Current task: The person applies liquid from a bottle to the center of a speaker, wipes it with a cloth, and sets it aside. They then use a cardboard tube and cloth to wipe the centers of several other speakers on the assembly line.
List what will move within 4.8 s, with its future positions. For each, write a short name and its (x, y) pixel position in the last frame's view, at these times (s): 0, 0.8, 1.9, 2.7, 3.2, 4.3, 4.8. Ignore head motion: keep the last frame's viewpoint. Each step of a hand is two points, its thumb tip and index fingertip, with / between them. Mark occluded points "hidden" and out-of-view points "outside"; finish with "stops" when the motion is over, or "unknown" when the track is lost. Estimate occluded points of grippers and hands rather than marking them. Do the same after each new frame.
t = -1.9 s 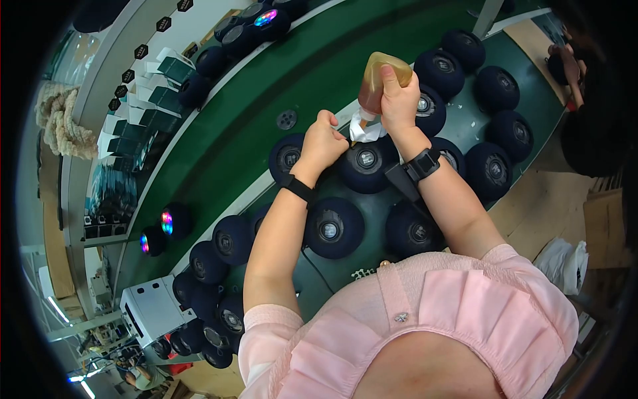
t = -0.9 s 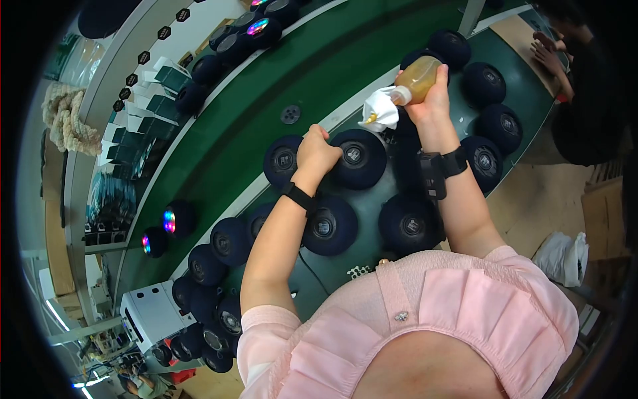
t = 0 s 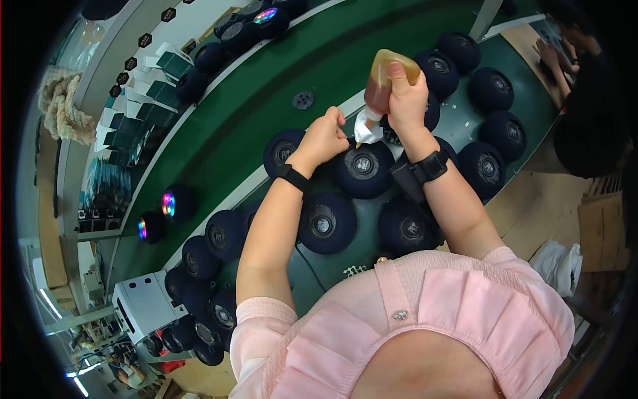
glue bottle with cloth-wrapped nozzle: (386, 85) (377, 90) (336, 84) (287, 97) (276, 106) hidden (293, 87)
left hand: (343, 140)/(339, 125) (343, 142)/(339, 126) (272, 161)/(268, 149) (269, 163)/(258, 151) stops
right hand: (393, 63)/(396, 62) (383, 77)/(390, 67) (361, 51)/(343, 60) (282, 72)/(290, 72) (267, 84)/(280, 81) unknown

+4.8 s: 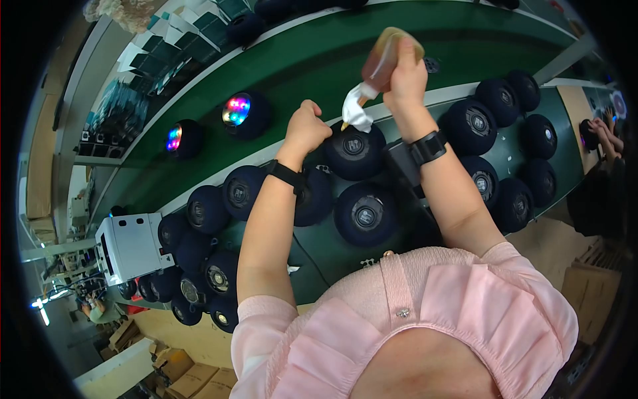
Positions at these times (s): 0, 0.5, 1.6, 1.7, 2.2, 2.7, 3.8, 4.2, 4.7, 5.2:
glue bottle with cloth-wrapped nozzle: (385, 64) (460, 75) (506, 70) (504, 76) (469, 82) (484, 109) (522, 130) (498, 117) (501, 122) (494, 108)
cardboard tube with white cloth: (293, 269) (293, 269) (293, 269) (293, 269) (293, 269) (266, 272) (142, 368) (271, 270) hidden hidden
left hand: (323, 130)/(316, 115) (360, 133)/(358, 111) (80, 270)/(72, 247) unknown
right hand: (405, 40)/(394, 41) (491, 68)/(462, 54) (507, 62)/(497, 40) (508, 62)/(497, 42) (476, 59)/(447, 48) (507, 90)/(464, 77) (550, 123)/(515, 99) (523, 100)/(487, 86) (523, 110)/(492, 96) (524, 96)/(494, 80)

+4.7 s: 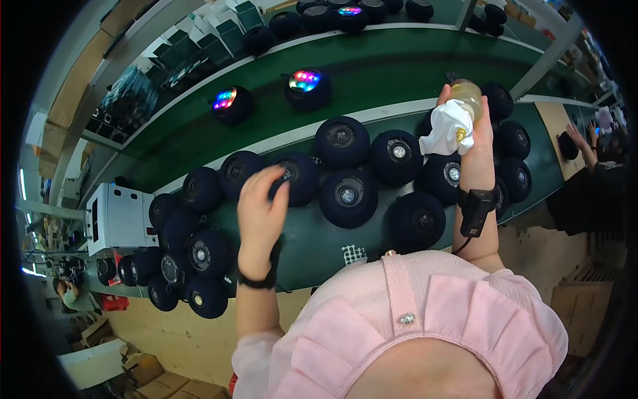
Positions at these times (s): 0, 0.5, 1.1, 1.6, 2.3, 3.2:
glue bottle with cloth-wrapped nozzle: (462, 107) (456, 98) (447, 92) (438, 97) (430, 97) (467, 115)
round dark speaker with colored LEDs: (308, 89) (308, 89) (308, 89) (308, 89) (335, 71) (401, 82)
left hand: (285, 188)/(280, 172) (359, 101)/(363, 91) (347, 126)/(355, 115) (337, 125)/(344, 117) (328, 77)/(315, 78) (390, 119)/(403, 93)
right hand: (480, 96)/(451, 86) (481, 87)/(455, 76) (470, 81)/(436, 71) (459, 87)/(433, 81) (450, 85)/(427, 80) (486, 105)/(463, 96)

